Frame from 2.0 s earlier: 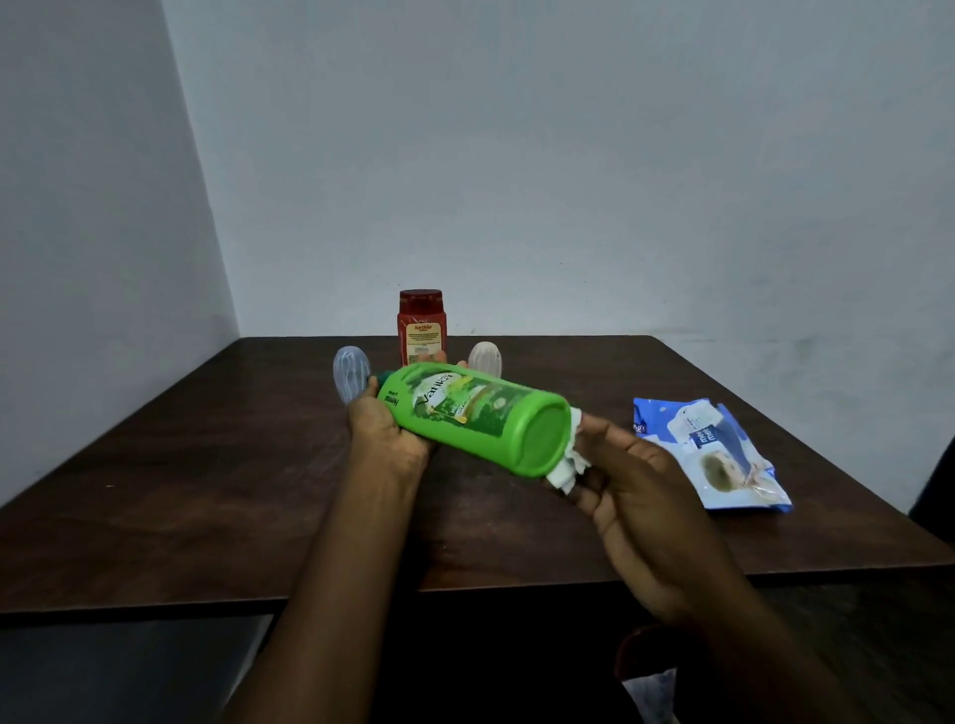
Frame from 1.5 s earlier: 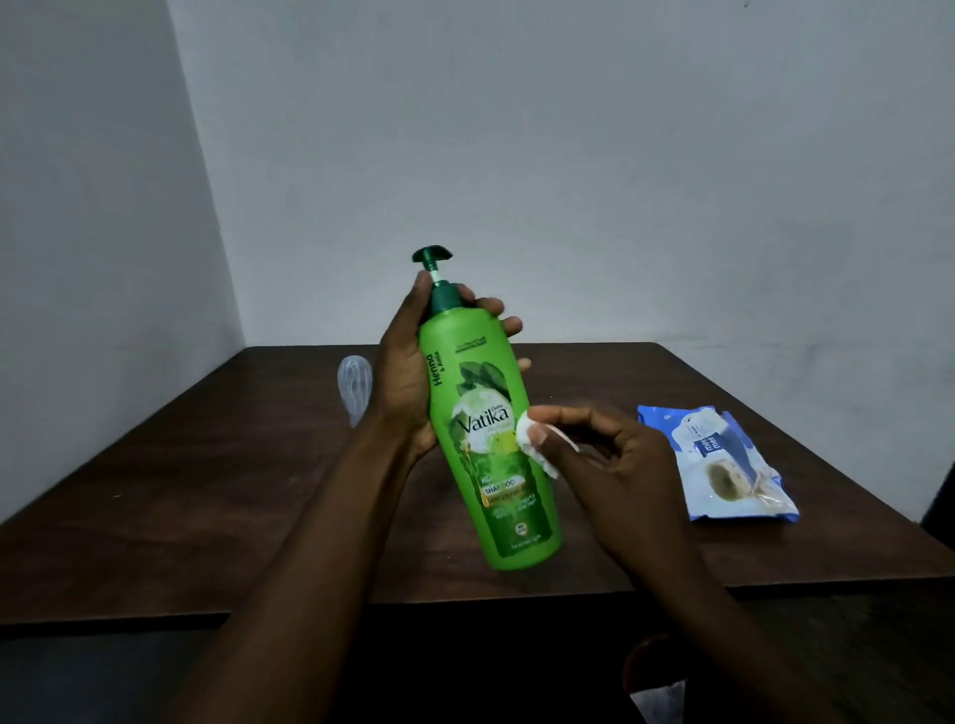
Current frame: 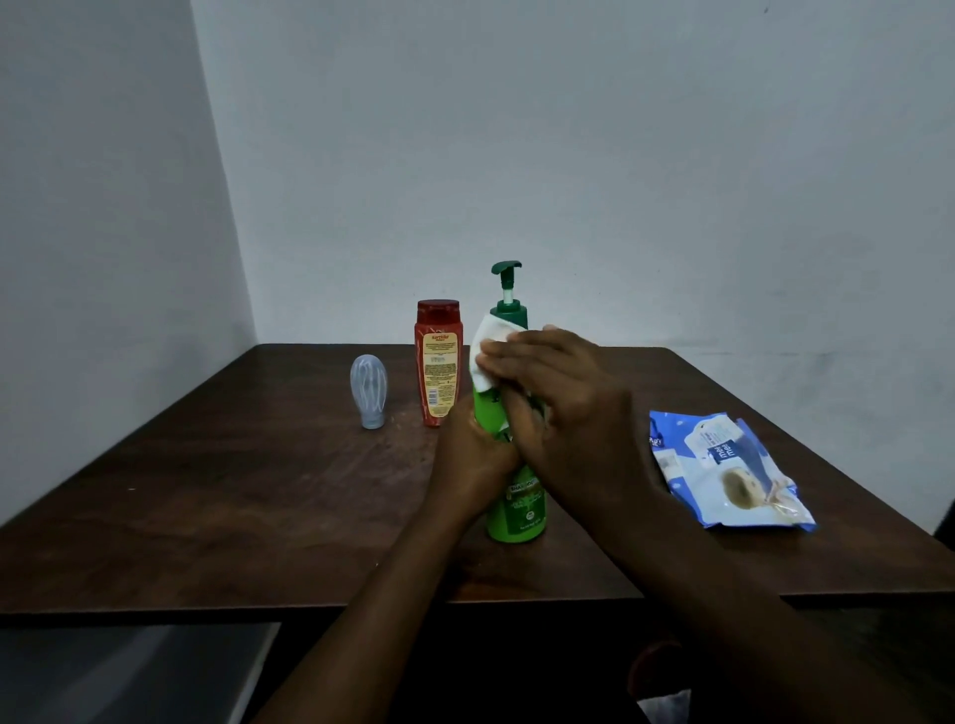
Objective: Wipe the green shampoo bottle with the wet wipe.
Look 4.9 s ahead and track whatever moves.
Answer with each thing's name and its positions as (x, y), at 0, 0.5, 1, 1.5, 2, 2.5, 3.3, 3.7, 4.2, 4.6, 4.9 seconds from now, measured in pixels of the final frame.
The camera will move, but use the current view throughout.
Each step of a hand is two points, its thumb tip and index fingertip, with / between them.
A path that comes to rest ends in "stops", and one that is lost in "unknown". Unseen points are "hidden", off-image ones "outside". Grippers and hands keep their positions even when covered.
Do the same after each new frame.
white wet wipe: hidden (497, 363) (552, 328) (510, 315) (532, 313) (527, 321) (530, 306) (546, 316) (522, 292) (542, 300) (527, 297)

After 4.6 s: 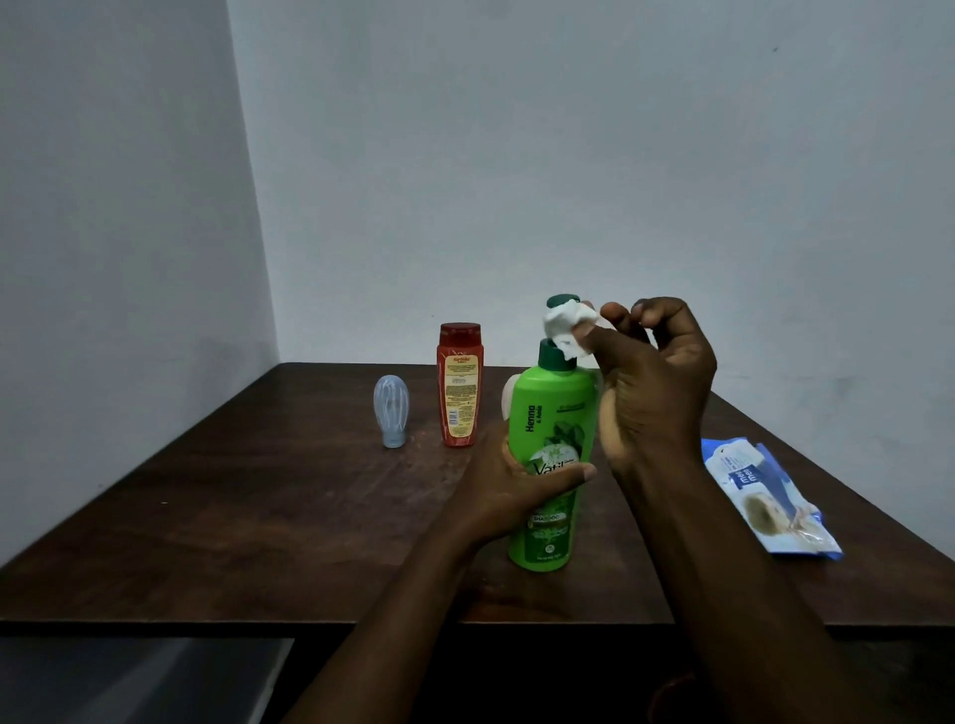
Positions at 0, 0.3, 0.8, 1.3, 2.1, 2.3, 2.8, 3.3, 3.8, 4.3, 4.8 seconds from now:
green pump shampoo bottle: (549, 451) (547, 451) (551, 449) (550, 449) (549, 447) (549, 447) (549, 447) (550, 447) (547, 445) (546, 446) (579, 418)
white wet wipe: (569, 325) (554, 323) (589, 327) (560, 310) (580, 311) (598, 311) (609, 283) (617, 335) (595, 416) (578, 535) (602, 504)
left hand: (586, 472)/(570, 433) (583, 470)/(567, 435) (588, 470)/(572, 432) (588, 469)/(574, 431) (580, 469)/(573, 438) (578, 469)/(573, 439) (581, 470)/(576, 439) (583, 469)/(572, 436) (576, 461)/(566, 429) (530, 505)/(521, 459) (559, 473)/(551, 439)
right hand: (572, 332)/(636, 330) (556, 328)/(614, 317) (599, 324)/(629, 298) (584, 288)/(551, 291) (583, 329)/(545, 300) (605, 315)/(561, 294) (618, 286)/(598, 258) (619, 316)/(614, 295) (599, 427)/(598, 399) (573, 535)/(580, 508) (602, 496)/(600, 474)

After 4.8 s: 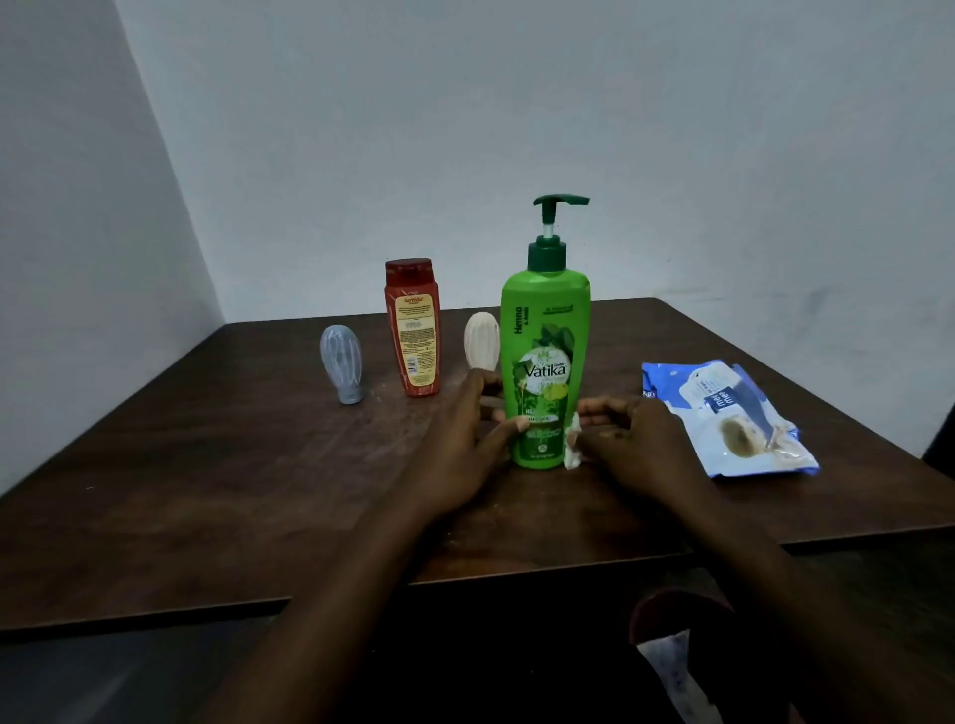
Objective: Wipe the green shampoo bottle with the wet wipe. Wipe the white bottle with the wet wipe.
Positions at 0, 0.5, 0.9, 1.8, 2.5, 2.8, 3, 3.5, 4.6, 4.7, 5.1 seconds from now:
green pump shampoo bottle: (543, 355) (557, 314) (555, 303) stops
white wet wipe: (573, 443) (579, 387) (575, 373) (575, 368) (558, 364) (556, 369) (555, 370) (555, 371) (546, 345) (535, 342) (485, 363)
small white squeeze bottle: (482, 345) (482, 345) (482, 345) (482, 345) (482, 345) (482, 345) (482, 345) (490, 349) (493, 363) (489, 374) (488, 394)
left hand: (524, 416)/(514, 380) (537, 364)/(533, 347) (536, 350)/(533, 337) (536, 353)/(528, 338) (505, 380)/(445, 343) (504, 384)/(441, 346) (503, 385)/(455, 348) (498, 383)/(468, 358) (501, 398)/(498, 388) (497, 408)/(496, 398) (497, 427)/(491, 412)
right hand: (573, 435)/(570, 413) (582, 382)/(578, 365) (577, 368)/(574, 352) (578, 365)/(574, 349) (553, 364)/(556, 351) (550, 372)/(554, 356) (549, 374)/(553, 356) (550, 376)/(554, 358) (547, 335)/(548, 321) (540, 337)/(537, 315) (508, 373)/(487, 360)

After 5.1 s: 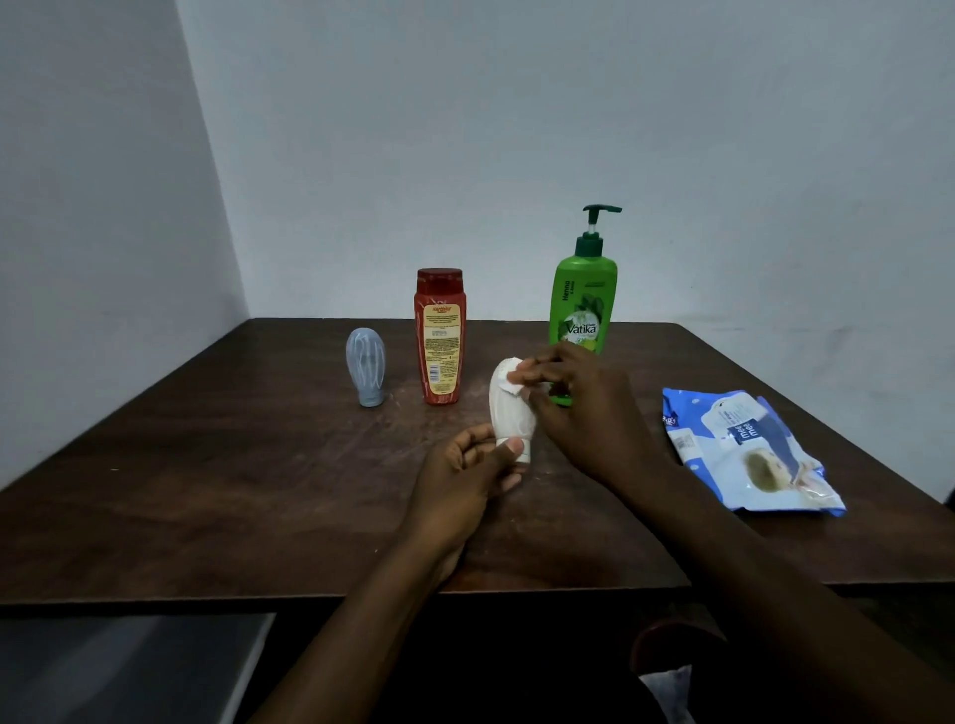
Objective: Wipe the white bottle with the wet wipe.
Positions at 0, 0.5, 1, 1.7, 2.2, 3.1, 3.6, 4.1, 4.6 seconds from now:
white wet wipe: (512, 376) (511, 429) (518, 356) (500, 434) (510, 359) (507, 364) (528, 385) (514, 410) (509, 367)
left hand: (520, 441)/(514, 426) (515, 445)/(512, 426) (518, 444)/(512, 424) (521, 454)/(516, 426) (523, 447)/(510, 425) (512, 440)/(504, 420) (492, 433)/(504, 419) (486, 430)/(494, 385) (491, 425)/(515, 418)
right hand: (534, 389)/(514, 374) (535, 438)/(515, 424) (543, 356)/(519, 343) (532, 447)/(501, 435) (529, 354)/(505, 347) (539, 367)/(511, 355) (535, 404)/(529, 360) (532, 423)/(511, 398) (534, 369)/(509, 354)

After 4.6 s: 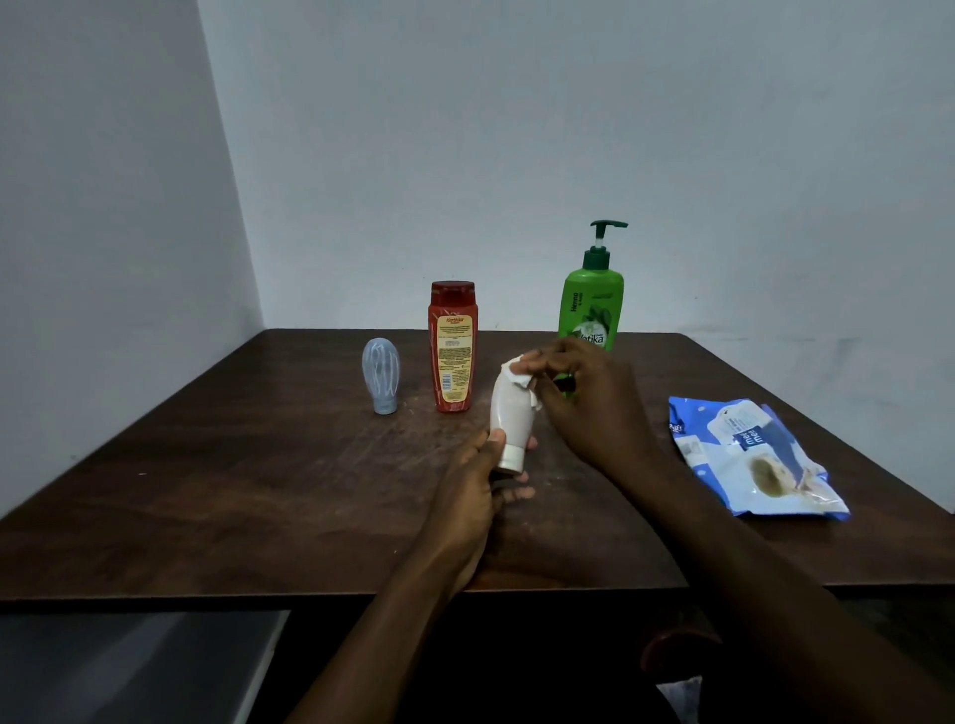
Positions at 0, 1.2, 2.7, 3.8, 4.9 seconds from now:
white wet wipe: (521, 375) (523, 358) (488, 437) (533, 431) (511, 381)
left hand: (504, 430)/(527, 424) (495, 431)/(521, 420) (504, 442)/(523, 419) (493, 435)/(508, 411) (516, 448)/(508, 404)
right hand: (545, 377)/(521, 362) (550, 363)/(527, 348) (523, 450)/(493, 437) (536, 421)/(539, 394) (533, 387)/(509, 369)

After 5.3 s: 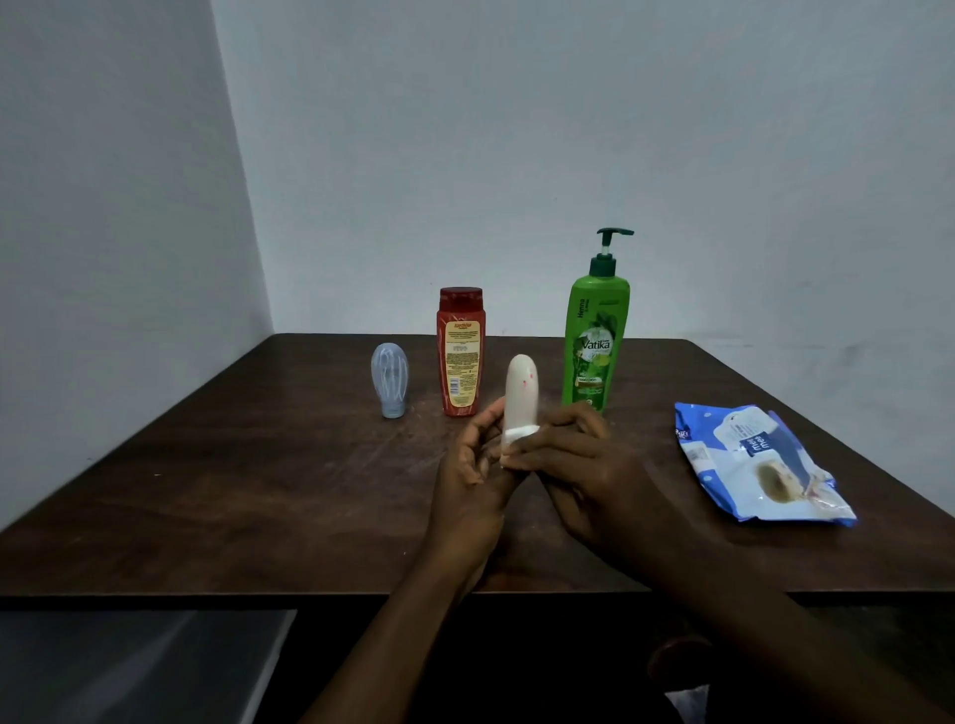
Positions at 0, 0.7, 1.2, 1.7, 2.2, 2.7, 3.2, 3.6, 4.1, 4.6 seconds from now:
white wet wipe: (518, 437) (531, 376) (502, 433) (577, 400) (548, 468) (564, 405) (588, 452) (558, 460) (557, 456) (576, 483)
small white squeeze bottle: (521, 406) (543, 424) (549, 406) (536, 427) (539, 425) (543, 410) (534, 414) (525, 417) (532, 427) (520, 426)
left hand: (538, 456)/(509, 403) (550, 468)/(517, 407) (521, 469)/(488, 418) (537, 474)/(498, 430) (539, 471)/(507, 426) (563, 462)/(563, 431) (544, 460)/(560, 432) (546, 428)/(560, 425) (533, 437)/(573, 434) (543, 435)/(581, 420)
right hand: (537, 469)/(508, 456) (553, 358)/(525, 358) (522, 486)/(495, 481) (583, 384)/(566, 367) (558, 465)/(561, 427) (584, 425)/(569, 398) (602, 459)/(584, 435) (580, 479)/(557, 463) (584, 479)/(558, 458) (588, 485)/(579, 460)

